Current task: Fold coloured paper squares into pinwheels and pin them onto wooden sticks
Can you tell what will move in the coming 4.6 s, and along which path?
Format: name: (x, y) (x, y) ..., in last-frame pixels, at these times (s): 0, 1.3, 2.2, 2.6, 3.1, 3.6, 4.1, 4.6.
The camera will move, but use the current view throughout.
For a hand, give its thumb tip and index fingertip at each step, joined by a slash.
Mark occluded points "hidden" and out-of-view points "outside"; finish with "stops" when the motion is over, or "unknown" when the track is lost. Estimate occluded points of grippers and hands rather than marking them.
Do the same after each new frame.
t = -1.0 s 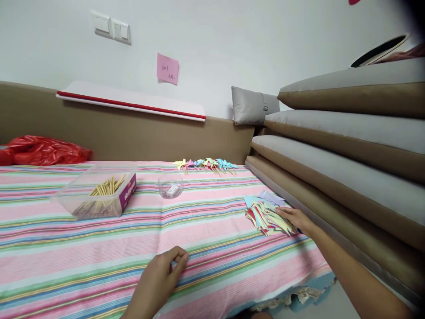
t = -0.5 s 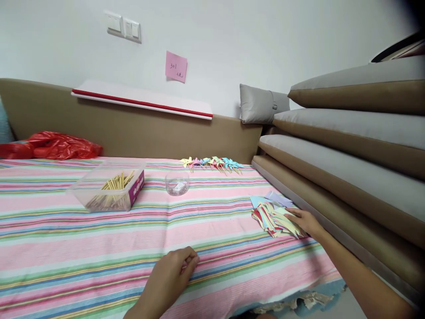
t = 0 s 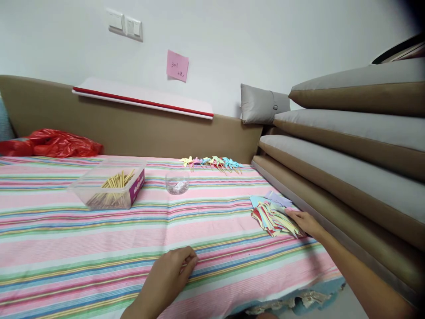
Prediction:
light green pinwheel paper: (284, 218) (275, 180) (192, 234) (187, 231) (182, 219) (184, 216) stops
left hand: (196, 256)/(196, 268) (204, 242)/(206, 244) (189, 227)/(188, 222) (186, 221)/(187, 221) (179, 218)/(182, 216) (184, 220)/(186, 218) (188, 221)/(190, 218) (187, 221)/(186, 217)
right hand: (284, 214)/(285, 215) (281, 180)/(278, 182) (199, 221)/(192, 215) (195, 243)/(194, 213) (192, 230)/(188, 234) (194, 220)/(193, 225) (194, 220)/(195, 226) (196, 217)/(202, 218)

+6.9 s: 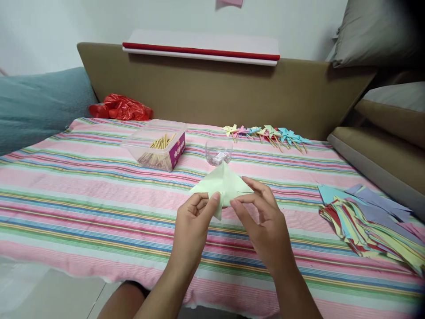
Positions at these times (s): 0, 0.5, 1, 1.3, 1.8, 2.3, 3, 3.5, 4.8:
light green pinwheel paper: (221, 186) (226, 187) (226, 187) (227, 187) (229, 190) (245, 211) (239, 192) (223, 190) (227, 191)
left hand: (220, 194)/(220, 202) (227, 196)/(226, 204) (228, 198)/(225, 205) (230, 198)/(227, 201) (229, 198)/(227, 212) (241, 214)/(237, 227) (238, 200)/(236, 205) (218, 190)/(217, 204) (229, 197)/(225, 213)
right hand: (234, 203)/(231, 206) (233, 201)/(234, 207) (233, 200)/(233, 206) (234, 200)/(234, 207) (250, 193)/(258, 179) (241, 210)/(235, 206) (241, 192)/(235, 185) (261, 196)/(257, 184) (234, 201)/(233, 205)

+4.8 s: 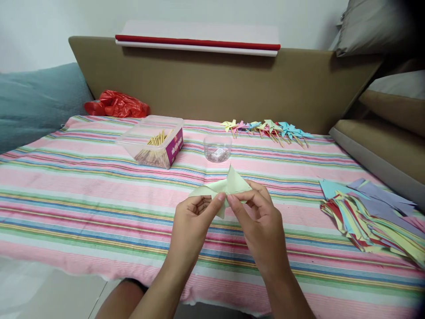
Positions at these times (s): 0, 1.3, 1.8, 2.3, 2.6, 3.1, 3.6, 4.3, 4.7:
light green pinwheel paper: (224, 187) (246, 189) (234, 189) (215, 190) (217, 191) (226, 187) (229, 188) (230, 190) (237, 189)
left hand: (226, 193)/(222, 210) (236, 201)/(236, 197) (232, 196)/(230, 204) (212, 188)/(211, 202) (215, 188)/(212, 204) (226, 195)/(225, 207) (230, 196)/(227, 207) (226, 194)/(224, 207) (232, 193)/(223, 211)
right hand: (231, 197)/(230, 202) (249, 193)/(243, 188) (235, 194)/(233, 195) (242, 202)/(243, 186) (226, 209)/(223, 213) (233, 200)/(233, 204) (233, 199)/(234, 202) (234, 198)/(252, 181) (235, 193)/(230, 199)

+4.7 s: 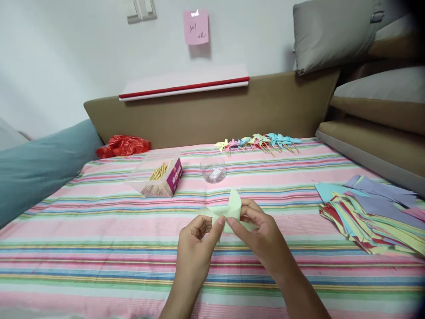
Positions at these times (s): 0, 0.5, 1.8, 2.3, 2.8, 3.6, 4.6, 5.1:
light green pinwheel paper: (229, 212) (222, 192) hidden hidden (163, 196) (188, 192) (210, 195) (212, 197)
left hand: (225, 217)/(221, 234) (219, 190)/(212, 203) unknown
right hand: (227, 217)/(226, 222) (248, 194)/(245, 189) unknown

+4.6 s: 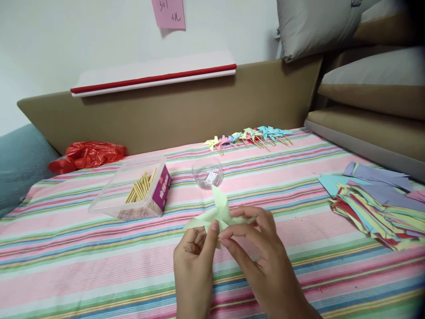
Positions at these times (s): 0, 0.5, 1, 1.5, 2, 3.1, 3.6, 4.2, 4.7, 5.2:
light green pinwheel paper: (216, 216) (220, 219) (224, 221) (226, 221) (229, 246) (228, 236) (226, 241) (234, 235) (312, 244) (293, 256)
wooden stick: hidden hidden hidden hidden hidden hidden hidden (138, 153) (236, 214) (260, 234)
small metal pin: (219, 237) (225, 233) (228, 231) (231, 230) (234, 229) hidden hidden hidden hidden (282, 244)
left hand: (219, 223)/(218, 232) (219, 225)/(218, 240) (226, 227)/(226, 230) (227, 228)/(228, 223) (225, 244)/(232, 240) (108, 192)/(109, 212) (140, 192)/(135, 189) (142, 166)/(140, 170) (234, 225)/(240, 235) (249, 242)/(255, 242)
right hand: (226, 236)/(221, 241) (234, 232)/(227, 236) (235, 231)/(230, 236) (236, 228)/(235, 235) (243, 233)/(241, 229) (237, 232)/(236, 236) (238, 235)/(236, 241) (241, 234)/(241, 236) (323, 234)/(307, 237) (289, 252)/(290, 252)

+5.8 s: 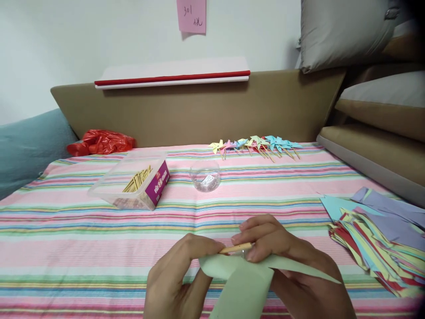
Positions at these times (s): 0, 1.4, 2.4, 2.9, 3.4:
light green pinwheel paper: (246, 276) (248, 277) (247, 284) (242, 299) (261, 279)
wooden stick: (231, 250) (229, 253) (230, 263) (226, 276) (234, 259)
right hand: (252, 263)/(249, 265) (248, 258)/(249, 271) (255, 272)/(264, 266) (246, 288)/(252, 285) (271, 268)/(272, 263)

